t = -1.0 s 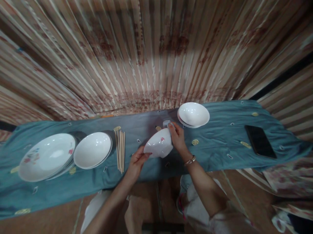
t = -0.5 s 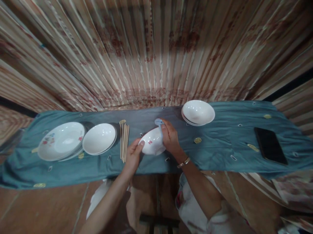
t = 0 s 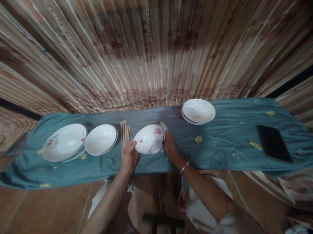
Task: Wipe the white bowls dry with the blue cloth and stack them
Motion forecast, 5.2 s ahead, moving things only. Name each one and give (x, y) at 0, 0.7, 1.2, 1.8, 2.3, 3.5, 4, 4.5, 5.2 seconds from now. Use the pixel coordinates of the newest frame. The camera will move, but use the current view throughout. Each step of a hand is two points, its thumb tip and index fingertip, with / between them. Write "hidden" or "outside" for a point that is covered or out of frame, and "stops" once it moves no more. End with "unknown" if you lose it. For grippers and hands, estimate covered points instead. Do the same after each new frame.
white bowl with red markings: (149, 139) (159, 137) (153, 137) (149, 133) (148, 134) (153, 131) (156, 133) (154, 131) (150, 130)
small blue cloth: (164, 123) (172, 120) (165, 122) (165, 128) (161, 135) (150, 130) (169, 121) (172, 124) (164, 131)
left hand: (137, 140)/(139, 140) (151, 141)/(150, 136) (146, 136)/(148, 135) (136, 131)/(140, 128) (136, 132)/(140, 127) (143, 129)/(148, 128) (144, 130)/(146, 131) (141, 129)/(144, 129) (140, 130)/(144, 125)

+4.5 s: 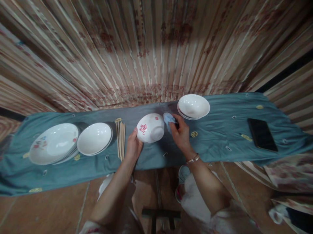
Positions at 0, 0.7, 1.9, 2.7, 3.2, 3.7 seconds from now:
small blue cloth: (169, 120) (160, 127) (166, 121) (164, 132) (162, 149) (167, 150)
left hand: (137, 126)/(140, 126) (136, 127)/(140, 122) (141, 126)/(143, 126) (148, 132)/(144, 126) (155, 140)/(158, 137) (156, 142)/(160, 141)
right hand: (170, 123)/(168, 116) (163, 130)/(161, 125) (170, 127)/(164, 120) (163, 134)/(162, 131) (156, 138)/(159, 145) (163, 141)/(165, 145)

